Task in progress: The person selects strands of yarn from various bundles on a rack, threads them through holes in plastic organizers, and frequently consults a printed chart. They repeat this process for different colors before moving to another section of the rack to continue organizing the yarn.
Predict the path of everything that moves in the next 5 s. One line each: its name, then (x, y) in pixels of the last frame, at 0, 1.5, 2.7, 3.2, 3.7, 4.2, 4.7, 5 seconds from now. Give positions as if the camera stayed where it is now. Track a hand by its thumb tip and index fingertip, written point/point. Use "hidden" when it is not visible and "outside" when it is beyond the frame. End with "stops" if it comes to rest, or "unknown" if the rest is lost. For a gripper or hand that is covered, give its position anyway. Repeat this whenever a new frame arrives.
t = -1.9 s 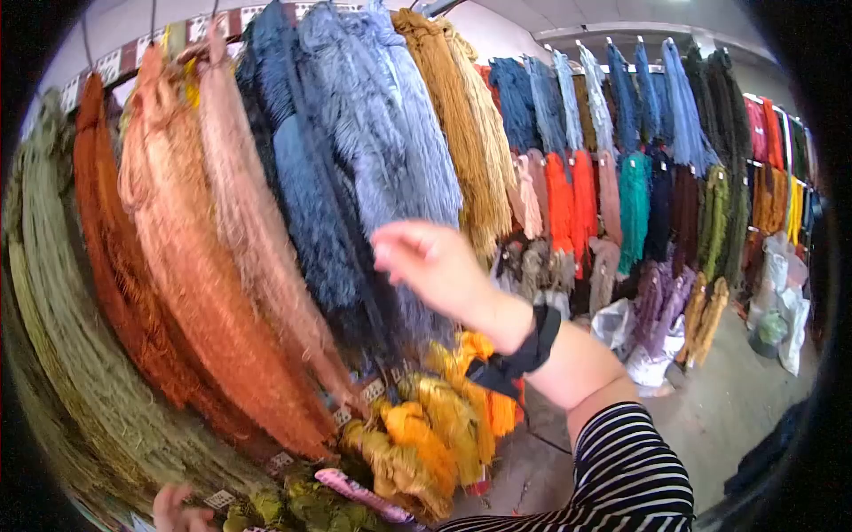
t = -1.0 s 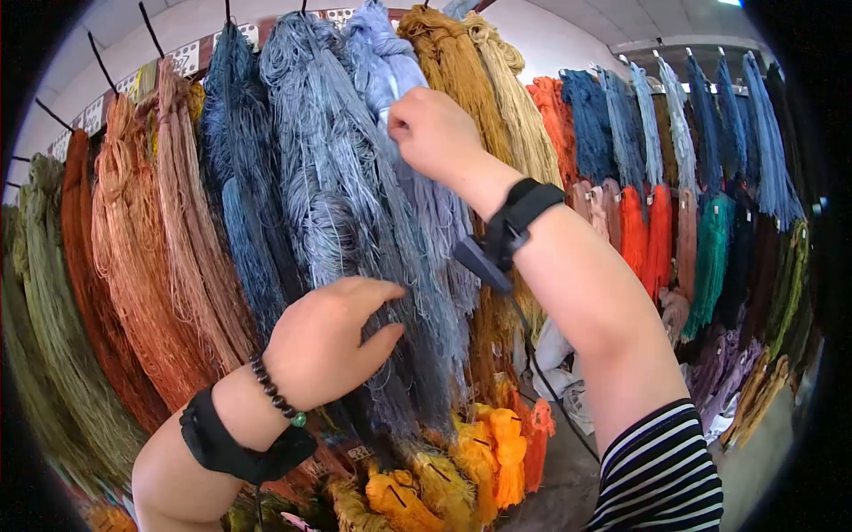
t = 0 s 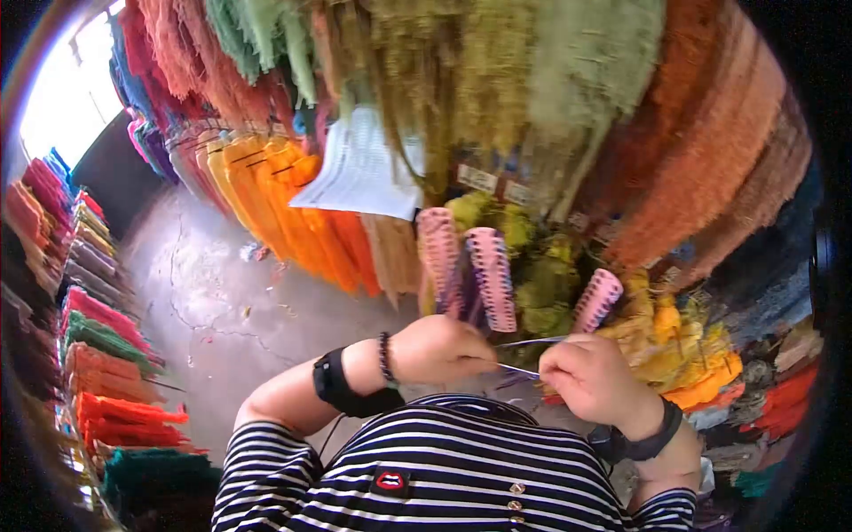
light blue yarn strand: (519, 359) (370, 254) (448, 305) (474, 303) (466, 319) (449, 291) (471, 255) (475, 250)
pink plastic thread organizer: (490, 279) (490, 279) (490, 279) (494, 272) (491, 287) (485, 304) (488, 295) (488, 288)
left hand: (487, 370)/(492, 364) (367, 262)/(377, 270) (449, 312)/(452, 310) (488, 305)/(482, 300) (479, 323)/(468, 314) (449, 299)/(449, 292) (460, 259)/(463, 246) (473, 254)/(469, 238)
right hand: (547, 379)/(551, 371) (367, 252)/(370, 256) (522, 329)/(524, 326) (521, 340)/(517, 340) (517, 324)/(517, 322) (493, 333)/(495, 341) (494, 321)/(499, 334) (499, 322)/(503, 327)

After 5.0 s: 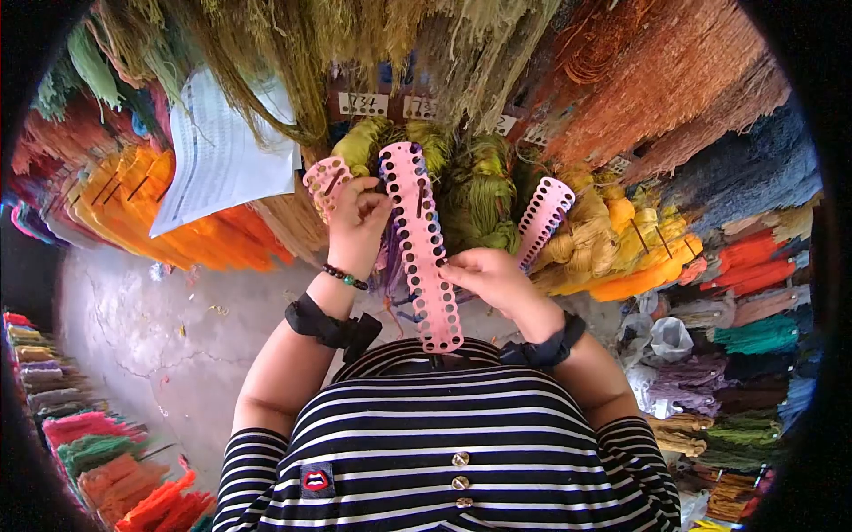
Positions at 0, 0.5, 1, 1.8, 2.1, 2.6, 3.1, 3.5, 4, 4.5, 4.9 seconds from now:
light blue yarn strand: (386, 194) (393, 191) (385, 189) (387, 189) (378, 193) (382, 189) (351, 209) (299, 267) hidden hidden hidden
pink plastic thread organizer: (421, 246) (416, 241) (408, 240) (410, 239) (413, 239) (406, 237) (423, 238) (414, 237) (379, 204) (351, 200) (330, 190)
left hand: (386, 201)/(374, 182) (387, 200)/(371, 175) (380, 194)/(371, 168) (390, 193)/(376, 162) (364, 203)/(350, 180) (376, 191)/(370, 166) (287, 236)/(296, 225) (229, 308)/(236, 308) (160, 213)/(173, 196) (177, 225)/(178, 204) (177, 226)/(180, 204)
right hand: (444, 274)/(449, 275) (401, 179)/(414, 191) (400, 182)/(419, 187) (397, 185)/(414, 173) (407, 181)/(415, 173) (394, 177)/(395, 175) (408, 163)/(408, 164) (398, 159)/(401, 156) (387, 166)/(388, 160) (367, 175)/(371, 173) (340, 207)/(341, 203)

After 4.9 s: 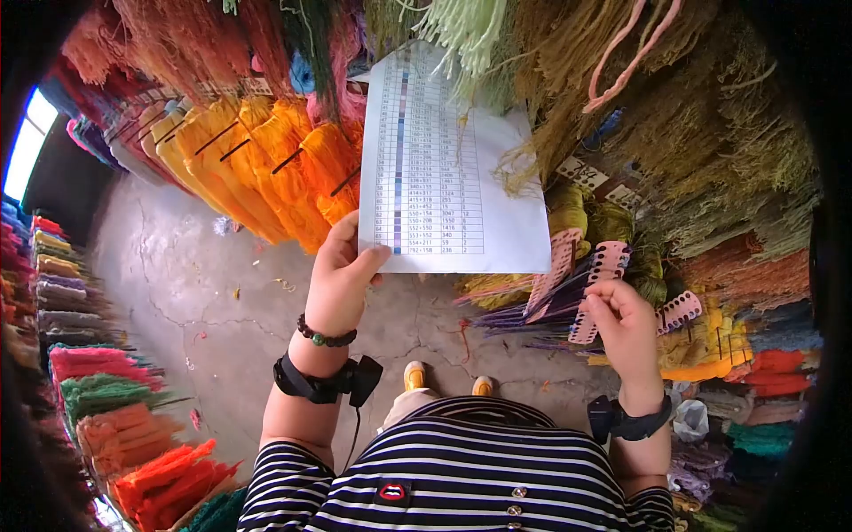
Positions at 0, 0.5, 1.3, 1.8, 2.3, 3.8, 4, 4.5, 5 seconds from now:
printed paper color chart: (450, 173) (452, 170) (451, 173) (451, 173) (451, 174) (450, 186) (453, 192) (448, 222) (460, 265)
left hand: (382, 247)/(378, 214) (382, 246)/(377, 212) (381, 248)/(377, 213) (379, 249)/(377, 213) (378, 248)/(377, 213) (382, 272)/(375, 233) (385, 280)/(379, 239) (335, 234)/(375, 222) (365, 186)/(382, 179)
right hand: (593, 299)/(590, 292) (595, 308)/(592, 302) (583, 329)/(582, 322) (578, 332)/(576, 327) (574, 332)/(575, 325) (532, 304)/(517, 280) (536, 312)/(523, 290) (533, 360)/(525, 341) (538, 414)/(533, 405)

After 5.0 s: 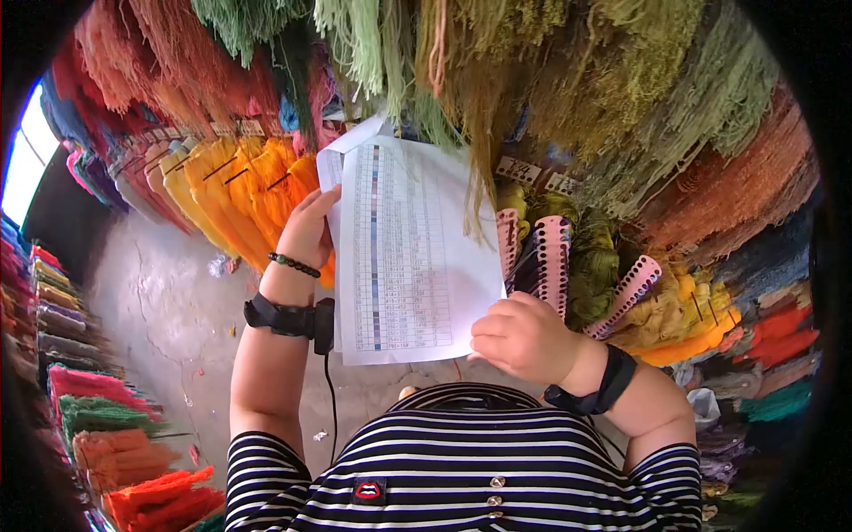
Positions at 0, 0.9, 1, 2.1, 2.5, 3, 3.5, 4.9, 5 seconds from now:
printed paper color chart: (415, 250) (450, 253) (456, 252) (400, 330) (417, 321) (432, 334) (435, 339) (434, 330) (434, 329)
left hand: (334, 189)/(348, 185) (358, 187)/(333, 145) (362, 180)/(355, 165) (237, 327)/(248, 291) (268, 271)/(283, 251) (276, 277)/(294, 278) (324, 292)/(323, 248) (351, 297)/(340, 241) (348, 297)/(337, 241)
right hand: (489, 354)/(481, 344) (738, 63)/(713, 46) unknown

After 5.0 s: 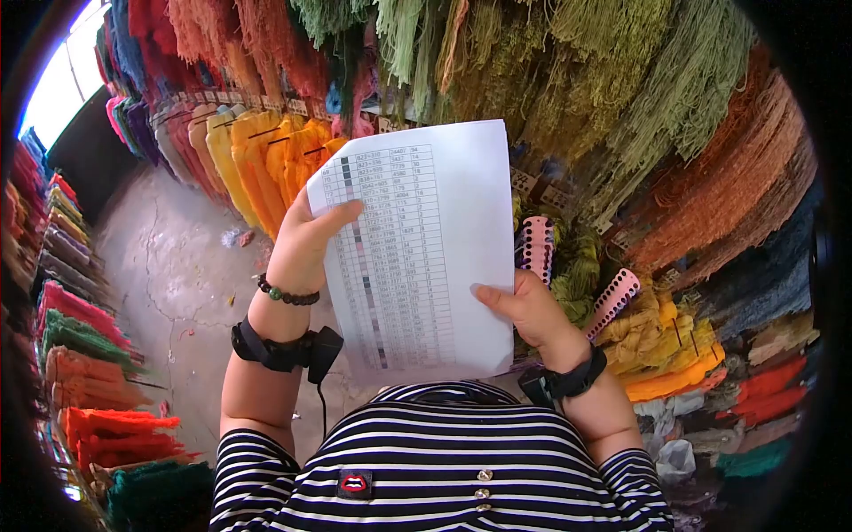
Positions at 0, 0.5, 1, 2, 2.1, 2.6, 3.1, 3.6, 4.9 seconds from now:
printed paper color chart: (417, 251) (418, 253) (422, 250) (432, 200) (433, 185) (416, 160) (401, 151) (590, 175) (590, 175)
left hand: (358, 207)/(359, 173) (359, 217)/(360, 178) (364, 237)/(369, 215) (379, 174)/(380, 165) (383, 161)/(383, 153) (375, 150)/(373, 145) (362, 148)/(358, 135) (307, 146)/(310, 135) (748, 251)/(750, 221)
right hand: (478, 289)/(465, 284) (479, 286)/(466, 279) (480, 283)/(467, 277) (481, 263)/(472, 251) (479, 245)/(474, 240) (462, 210)/(465, 196) (456, 193)/(470, 185) (505, 216)/(505, 201) (808, 250)/(804, 243)

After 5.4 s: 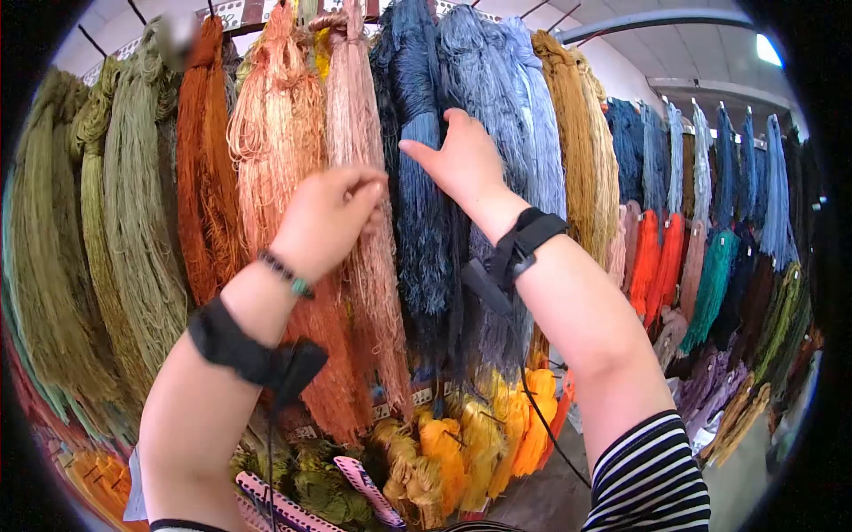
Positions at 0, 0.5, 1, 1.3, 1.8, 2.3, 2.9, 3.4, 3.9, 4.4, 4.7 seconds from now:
dark blue yarn strand: hidden (415, 120) (406, 132) (404, 155) (391, 214) (398, 216) (394, 211) (392, 155) (393, 164) (402, 236) (400, 247)
left hand: (377, 193)/(381, 185) (411, 119)/(406, 112) (400, 120)/(401, 119) (400, 153)/(396, 155) (383, 237)/(382, 238) (393, 230)/(396, 228) (386, 227)/(388, 227) (364, 198)/(371, 203) (367, 210)/(372, 212) (384, 214)/(388, 217) (382, 219)/(387, 223)
right hand: (421, 139)/(447, 120) (430, 135)/(432, 128) (433, 136)/(433, 130) (433, 132)/(432, 127) (446, 135)/(454, 118) (402, 212)/(393, 219) (414, 206)/(402, 210) (428, 114)/(421, 121) (446, 109)/(440, 112) (419, 233)/(412, 237) (407, 252)/(403, 256)

